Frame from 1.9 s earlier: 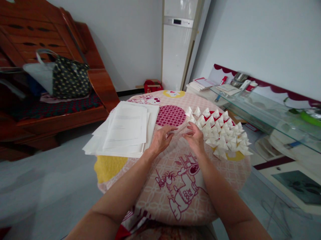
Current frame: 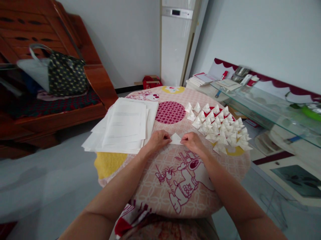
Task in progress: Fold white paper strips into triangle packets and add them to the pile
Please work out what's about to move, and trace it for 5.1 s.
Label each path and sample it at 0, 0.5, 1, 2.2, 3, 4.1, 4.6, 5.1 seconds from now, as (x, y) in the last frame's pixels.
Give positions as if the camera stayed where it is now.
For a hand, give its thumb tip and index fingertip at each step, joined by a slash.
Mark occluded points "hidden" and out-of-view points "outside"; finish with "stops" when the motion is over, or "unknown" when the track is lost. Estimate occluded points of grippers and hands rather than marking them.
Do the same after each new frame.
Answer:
left hand: (169, 140)/(169, 142) (169, 140)/(169, 141) (169, 140)/(168, 141) (168, 140)/(173, 140) (168, 143)/(178, 145) (170, 140)/(178, 144) (169, 140)/(177, 143) unknown

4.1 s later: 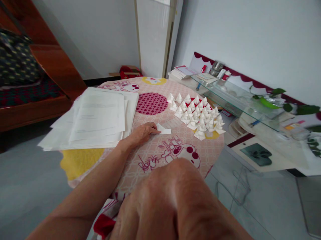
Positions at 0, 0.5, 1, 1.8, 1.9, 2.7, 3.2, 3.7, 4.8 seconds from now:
folded white paper: (162, 130) (163, 129) (162, 129) (160, 129) (160, 129) (156, 131) (156, 130) (162, 131) (163, 121)

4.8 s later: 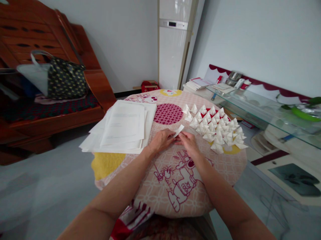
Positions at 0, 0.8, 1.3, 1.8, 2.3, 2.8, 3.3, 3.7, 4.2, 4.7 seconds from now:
left hand: (175, 138)/(176, 137) (175, 138)/(179, 134) (175, 137)/(179, 131) (174, 136)/(180, 131) (174, 137)/(179, 131) (175, 136)/(177, 131) (174, 137)/(179, 130) (174, 136)/(181, 130) (178, 138)/(180, 131) (170, 134)/(174, 130)
right hand: (177, 131)/(172, 133) (176, 134)/(172, 132) (176, 134)/(173, 133) (176, 134)/(172, 132) (176, 134)/(172, 132) (176, 135)/(172, 134) (178, 136)/(175, 132) (178, 135)/(176, 133) (177, 134)/(176, 134) (178, 136)/(178, 138)

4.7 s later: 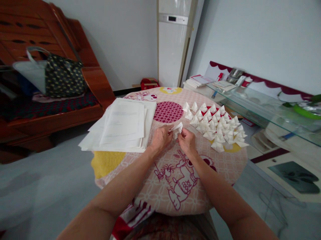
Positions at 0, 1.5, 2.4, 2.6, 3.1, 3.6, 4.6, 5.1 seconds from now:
folded white paper: (177, 129) (174, 131) (171, 126) (175, 128) (175, 135) (177, 135) (177, 138) (177, 138)
left hand: (170, 132)/(174, 128) (171, 125)/(173, 126) (169, 127)/(171, 127) (172, 128)/(172, 131) (174, 131)/(178, 131) (179, 136)/(179, 132) (177, 133)/(177, 133) (177, 132)/(175, 132)
right hand: (179, 134)/(178, 137) (180, 131)/(176, 127) (179, 131)/(177, 129) (184, 129)/(180, 126) (181, 132)/(179, 130) (182, 133)/(182, 132) (179, 135)/(180, 135) (183, 129)/(181, 135)

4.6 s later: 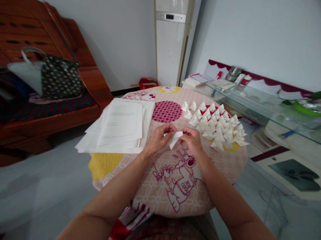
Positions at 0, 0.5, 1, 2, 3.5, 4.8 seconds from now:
folded white paper: (176, 138) (176, 138) (180, 133) (176, 134) (177, 140) (176, 144)
right hand: (178, 135)/(179, 135) (182, 129)/(180, 135) (189, 128)/(190, 133) (180, 133)/(178, 132) (178, 136)/(177, 137) (180, 136)/(183, 144)

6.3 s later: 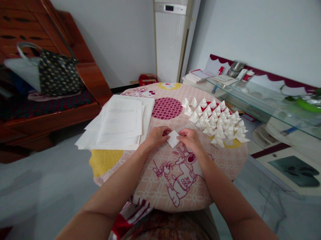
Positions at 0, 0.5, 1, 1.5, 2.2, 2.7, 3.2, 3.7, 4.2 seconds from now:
folded white paper: (174, 139) (176, 141) (176, 138) (175, 138) (176, 137) (177, 137) (172, 141) (171, 140) (171, 133)
left hand: (168, 137)/(172, 133) (172, 142)/(178, 137) (171, 144)/(176, 142) (173, 146)/(177, 142) (172, 146)/(175, 142) (171, 146)/(175, 142) (166, 139)/(170, 136) (164, 139)/(168, 137) (164, 134)/(171, 131)
right hand: (176, 138)/(177, 136) (179, 135)/(179, 135) (180, 138)/(179, 140) (179, 137)/(180, 140) (180, 141)/(180, 139) (179, 134)/(176, 133) (175, 138)/(171, 141) stops

